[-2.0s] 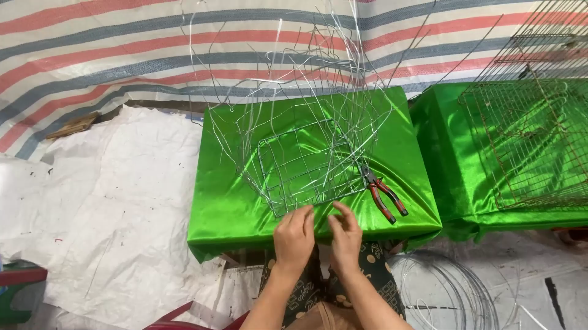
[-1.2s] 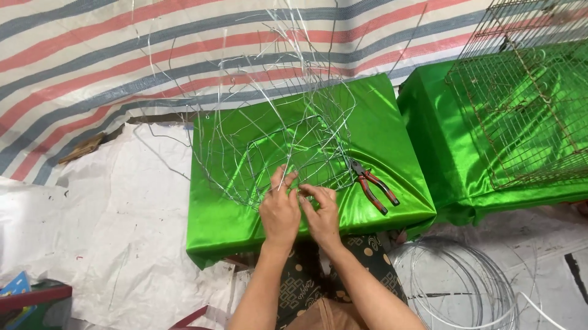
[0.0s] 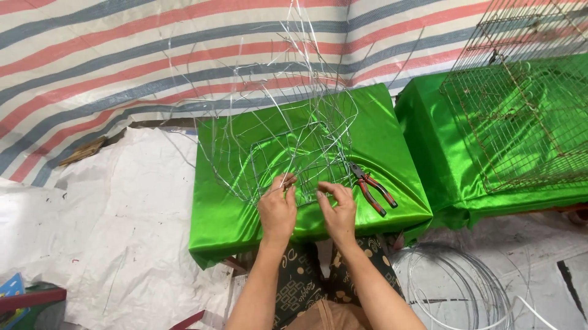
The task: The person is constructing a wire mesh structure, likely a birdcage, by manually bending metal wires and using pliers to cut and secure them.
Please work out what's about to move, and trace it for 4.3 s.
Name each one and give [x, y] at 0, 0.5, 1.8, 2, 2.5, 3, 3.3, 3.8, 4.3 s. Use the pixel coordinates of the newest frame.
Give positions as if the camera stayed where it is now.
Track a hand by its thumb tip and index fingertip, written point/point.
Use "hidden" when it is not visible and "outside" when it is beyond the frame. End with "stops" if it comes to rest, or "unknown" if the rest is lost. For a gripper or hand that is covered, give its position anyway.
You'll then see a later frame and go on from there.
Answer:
unfinished silver wire cage: [280, 148] [279, 143] [291, 139] [290, 135] [284, 137] [285, 133] [283, 134] [284, 131] [288, 129]
red and black pliers: [369, 187] [369, 187] [370, 186] [370, 186] [362, 225] [329, 213] [324, 202] [329, 191] [330, 195]
left hand: [292, 188]/[293, 176] [302, 183]/[296, 172] [292, 177]/[297, 175] stops
right hand: [320, 193]/[317, 184] [310, 184]/[313, 181] [373, 200]/[379, 193] [369, 203]/[374, 199] [353, 248]/[356, 244] [330, 240]/[314, 223] [328, 226]/[313, 217] [336, 213]/[328, 205] [336, 209]/[327, 205]

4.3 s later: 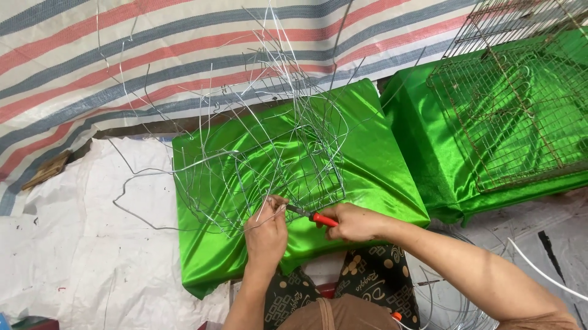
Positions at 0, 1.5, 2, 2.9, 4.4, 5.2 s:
unfinished silver wire cage: [269, 158] [270, 160] [265, 163] [253, 168] [264, 164] [264, 167]
red and black pliers: [322, 219] [378, 191] [379, 205] stops
left hand: [281, 209]/[284, 206] [290, 207]/[287, 185] [298, 230]/[269, 195] [234, 257]/[227, 245] [237, 234]/[236, 233] [236, 241]/[207, 225]
right hand: [330, 234]/[320, 227] [371, 208]/[380, 196] [351, 222]/[350, 202] [306, 275]/[301, 259] [326, 182]/[319, 175] [339, 172]/[353, 146]

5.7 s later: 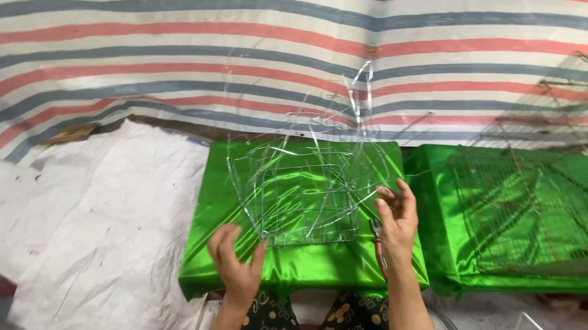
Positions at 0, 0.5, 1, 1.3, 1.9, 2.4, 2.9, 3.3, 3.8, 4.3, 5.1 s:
unfinished silver wire cage: [308, 183] [309, 184] [305, 184] [298, 179] [280, 188] [292, 188] [293, 188] [291, 186] [292, 187] [299, 193] [296, 198]
left hand: [263, 241]/[239, 228] [353, 259]/[352, 248] [286, 246]/[254, 220] [244, 193]/[229, 174] [265, 253]/[262, 244] [305, 237]/[310, 233] [304, 242]/[308, 238] [306, 244]/[308, 233] [307, 240]/[310, 241] [304, 239]/[302, 237] [316, 245]/[317, 245]
right hand: [381, 201]/[398, 182] [374, 203]/[392, 181] [360, 198]/[373, 176] [353, 211]/[367, 186] [330, 242]/[338, 222] [317, 245]/[320, 229] [312, 246]/[311, 233] [315, 242]/[314, 229] [312, 244]/[310, 235] [343, 229]/[346, 217] [345, 238]/[345, 231]

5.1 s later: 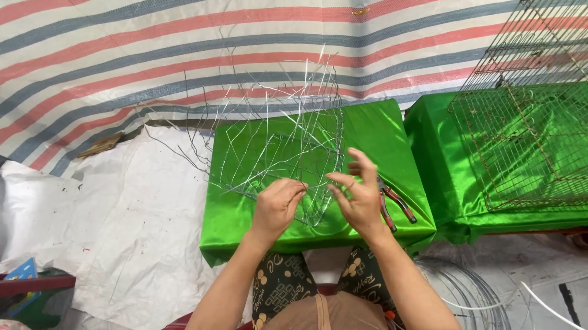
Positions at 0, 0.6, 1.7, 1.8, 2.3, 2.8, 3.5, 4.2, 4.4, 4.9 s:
left hand: [303, 192]/[306, 192] [313, 191]/[310, 189] [302, 208]/[300, 200] [305, 207]/[299, 202] [301, 204]/[293, 200] [302, 207]/[283, 197] [296, 208]/[291, 199] stops
right hand: [329, 181]/[328, 174] [308, 205]/[308, 204] [305, 210]/[302, 207] [305, 211]/[301, 209] [352, 211]/[350, 205] [306, 209]/[300, 195] [303, 205]/[297, 200] [385, 196]/[388, 189] [382, 206]/[393, 196] [391, 206]/[397, 206]

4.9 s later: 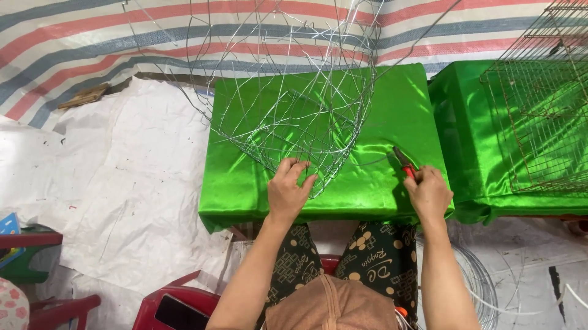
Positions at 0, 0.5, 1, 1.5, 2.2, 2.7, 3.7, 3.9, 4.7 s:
unfinished silver wire cage: [294, 115] [293, 115] [294, 113] [294, 113] [298, 111] [298, 112] [307, 114] [311, 113] [313, 115]
red and black pliers: [410, 172] [393, 179] [335, 223] [330, 202] [323, 203] [331, 200] [348, 198] [351, 197] [341, 218]
left hand: [316, 176]/[308, 168] [311, 173]/[306, 168] [314, 173]/[306, 166] [308, 175]/[306, 168] [310, 169]/[313, 168] [306, 171]/[314, 170] [321, 175]/[322, 177] [322, 176]/[322, 178] [326, 171]/[319, 173]
right hand: [409, 180]/[415, 180] [391, 187]/[398, 190] [329, 233]/[317, 221] [324, 225]/[322, 209] [316, 220]/[314, 208] [333, 210]/[330, 206] [354, 200]/[356, 204] [356, 197]/[358, 202] [336, 243]/[328, 232]

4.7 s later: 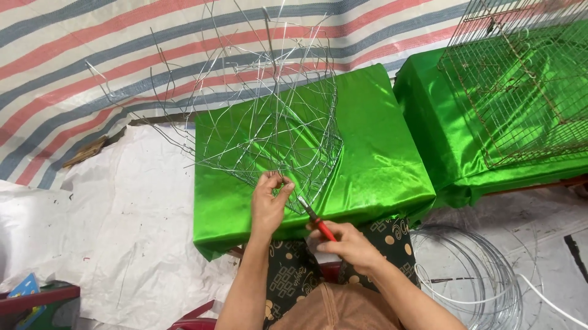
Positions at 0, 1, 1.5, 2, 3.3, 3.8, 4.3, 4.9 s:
left hand: [295, 182]/[291, 185] [287, 190]/[289, 183] [290, 191]/[287, 175] [289, 194]/[289, 192] [284, 191]/[287, 192] [282, 194]/[285, 196] [282, 197]/[284, 200] [278, 193]/[282, 197]
right hand: [317, 249]/[309, 240] [324, 231]/[313, 230] [324, 226]/[317, 229] [328, 221]/[322, 223] [322, 232]/[308, 231] [332, 237]/[323, 242] [325, 233]/[322, 236] [322, 233]/[311, 237]

